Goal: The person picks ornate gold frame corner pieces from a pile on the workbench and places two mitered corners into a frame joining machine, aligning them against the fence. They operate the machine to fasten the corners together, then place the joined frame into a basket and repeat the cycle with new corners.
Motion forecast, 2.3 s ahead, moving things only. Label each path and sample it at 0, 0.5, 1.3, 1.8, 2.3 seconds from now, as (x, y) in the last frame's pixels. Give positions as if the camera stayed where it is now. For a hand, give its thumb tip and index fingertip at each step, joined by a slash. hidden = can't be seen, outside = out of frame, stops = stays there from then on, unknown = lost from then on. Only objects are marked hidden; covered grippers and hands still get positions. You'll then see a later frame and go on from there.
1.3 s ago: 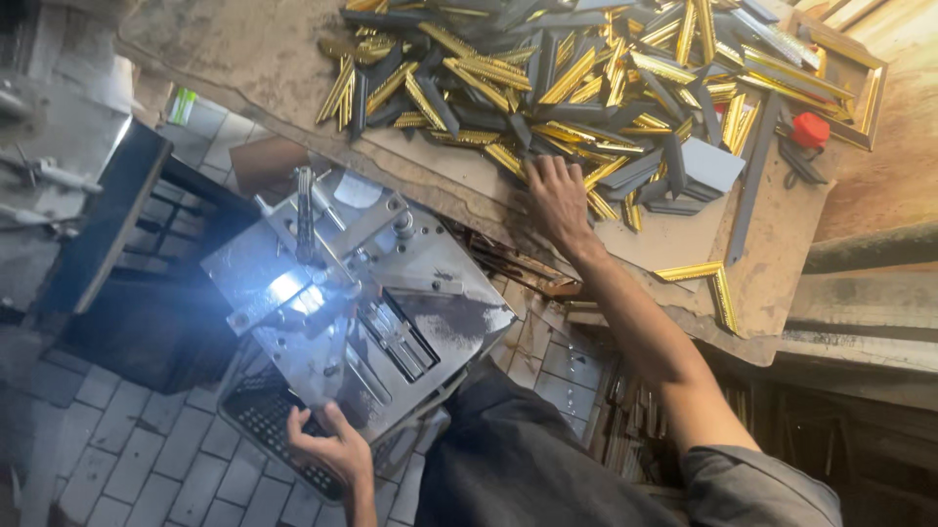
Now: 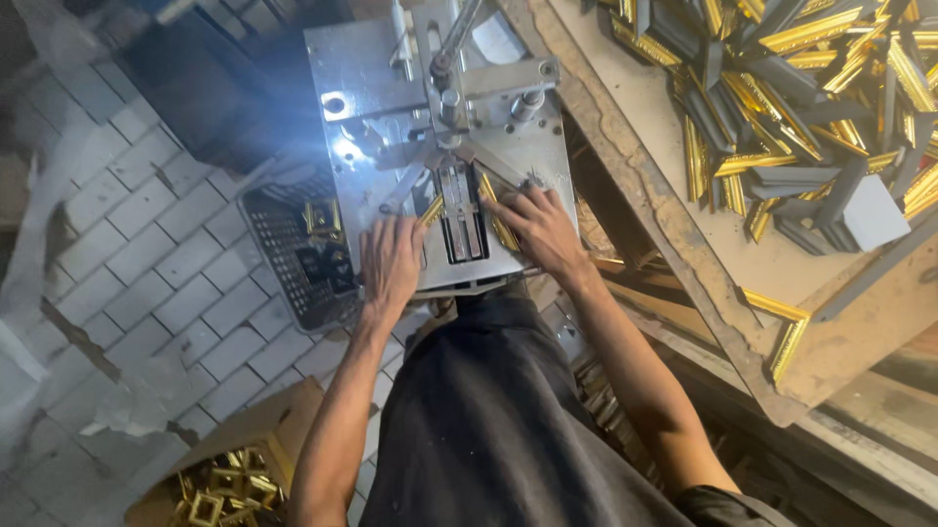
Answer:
gold mitered frame piece: (431, 211) (432, 183) (435, 194) (436, 203) (436, 203)
gold mitered frame piece: (495, 212) (489, 182) (474, 182) (480, 201) (480, 201)
gold frame piece with dark back: hidden hidden hidden (694, 147) (530, 235)
left hand: (421, 227)/(413, 222) (433, 212)/(420, 198) (445, 215)/(422, 207) (411, 223)/(385, 197) (498, 245)/(505, 223)
right hand: (520, 226)/(493, 195) (512, 204)/(505, 196) (486, 198)/(494, 189) (685, 163)/(703, 151) (558, 232)/(556, 227)

